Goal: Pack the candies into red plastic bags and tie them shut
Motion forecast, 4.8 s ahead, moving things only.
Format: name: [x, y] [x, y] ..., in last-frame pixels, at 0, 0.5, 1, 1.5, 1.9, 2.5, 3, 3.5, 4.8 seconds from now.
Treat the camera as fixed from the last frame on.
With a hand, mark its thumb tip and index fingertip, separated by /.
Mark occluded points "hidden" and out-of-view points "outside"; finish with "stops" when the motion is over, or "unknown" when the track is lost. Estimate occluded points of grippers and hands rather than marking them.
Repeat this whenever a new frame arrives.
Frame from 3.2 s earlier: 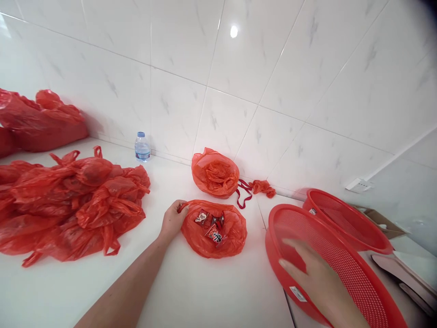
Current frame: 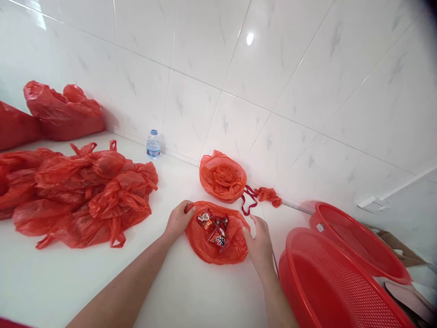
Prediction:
red plastic bag: [217, 233] [218, 233] [222, 230] [221, 229] [224, 229] [239, 224] [230, 236] [228, 229] [230, 228]
left hand: [194, 209]/[195, 209] [194, 208]/[194, 208] [190, 204]/[190, 208] [189, 202]/[187, 209] [191, 202]/[188, 209] [218, 177]/[215, 181] [249, 179]/[245, 184] [230, 175]/[229, 174] [216, 219]/[215, 211]
right hand: [247, 226]/[250, 215] [250, 232]/[251, 226] [262, 230]/[260, 228] [257, 233]/[260, 228] [271, 227]/[269, 225] [300, 211]/[306, 202] [293, 237]/[309, 227] [266, 249]/[286, 239] unknown

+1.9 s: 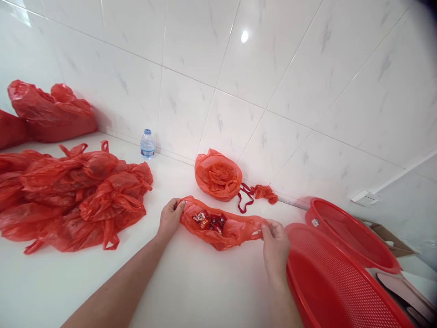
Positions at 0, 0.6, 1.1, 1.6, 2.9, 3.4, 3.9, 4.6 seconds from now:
red plastic bag: [220, 227] [234, 221] [225, 233] [222, 226] [226, 225] [219, 223] [223, 236] [220, 243]
left hand: [186, 201]/[184, 208] [212, 175]/[209, 179] [243, 177]/[239, 182] [223, 173]/[223, 172] [212, 217]/[211, 209] [197, 203]/[197, 203] [210, 219]/[210, 216] [205, 211]/[207, 215]
right hand: [266, 224]/[265, 222] [294, 207]/[300, 198] [287, 233]/[302, 223] [261, 246]/[281, 235] unknown

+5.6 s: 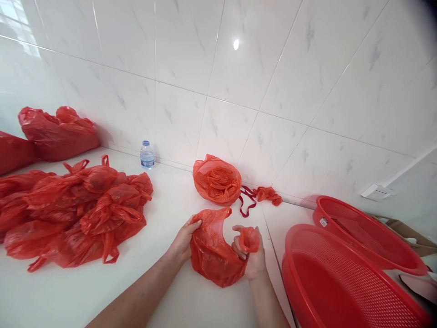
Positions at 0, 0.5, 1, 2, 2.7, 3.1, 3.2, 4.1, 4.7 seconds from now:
red plastic bag: [216, 254] [217, 264] [221, 265] [223, 259] [225, 251] [218, 232] [217, 231] [217, 232] [223, 237]
left hand: [203, 221]/[203, 219] [219, 235]/[214, 234] [222, 242]/[228, 239] [223, 245]/[225, 249] [213, 231]/[215, 236] [188, 213]/[191, 216] [183, 211]/[186, 214] [205, 224]/[207, 215] [209, 228]/[210, 241]
right hand: [253, 227]/[237, 229] [229, 237]/[224, 234] [234, 230]/[232, 239] [234, 239]/[231, 237] [253, 230]/[253, 225] [258, 230]/[261, 227] [257, 230]/[261, 227] [239, 232]/[232, 229] [238, 229]/[237, 227]

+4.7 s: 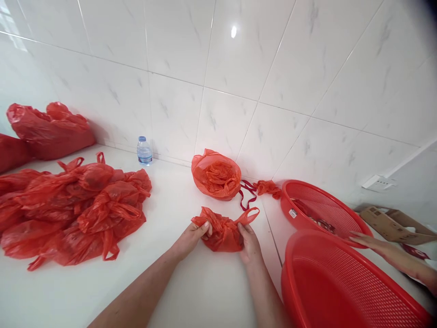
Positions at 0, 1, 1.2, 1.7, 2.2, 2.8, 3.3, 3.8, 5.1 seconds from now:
red plastic bag: [223, 231] [224, 232] [225, 232] [223, 234] [218, 235] [170, 190] [90, 198] hidden hidden
left hand: [209, 223]/[210, 236] [214, 228]/[217, 224] [214, 229]/[217, 228] [212, 222]/[212, 231] [222, 241]/[216, 213] [161, 194]/[168, 176] [118, 203]/[113, 193] unknown
right hand: [238, 223]/[237, 222] [241, 225]/[239, 222] [241, 226]/[237, 218] [239, 223]/[235, 225] [226, 233]/[221, 232] [225, 232]/[220, 228] [222, 232]/[217, 230] [222, 232]/[217, 230] [224, 230]/[219, 227]

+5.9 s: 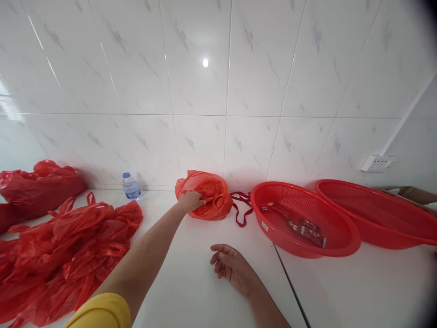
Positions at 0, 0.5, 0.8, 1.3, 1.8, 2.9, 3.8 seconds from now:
red plastic bag: [202, 196] [197, 194] [212, 240] [222, 240] [220, 249] [206, 248] [204, 260]
left hand: [207, 198]/[203, 201] [189, 185]/[194, 174] [206, 243]/[215, 232] [214, 272]/[221, 256] [214, 265]/[206, 234] [192, 266]/[194, 262] [179, 249]/[176, 251]
right hand: [220, 254]/[214, 250] [219, 258]/[213, 251] [220, 259]/[208, 250] [228, 247]/[218, 248] [226, 258]/[225, 268] [217, 261]/[215, 247] [224, 268]/[213, 269]

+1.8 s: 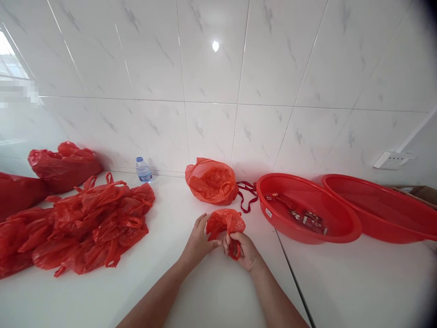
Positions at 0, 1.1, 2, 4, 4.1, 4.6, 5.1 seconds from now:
red plastic bag: [226, 228] [213, 226] [212, 236] [221, 250] [219, 250] [214, 250] [218, 251]
left hand: [220, 241]/[213, 215] [200, 240]/[203, 236] [190, 225]/[186, 226] [210, 252]/[213, 242] [209, 258]/[215, 241] [195, 262]/[208, 249] [206, 265]/[215, 242]
right hand: [230, 236]/[229, 244] [222, 238]/[221, 227] [228, 244]/[219, 244] [222, 262]/[223, 252] [217, 268]/[213, 262] [228, 243]/[229, 228] [238, 232]/[236, 235]

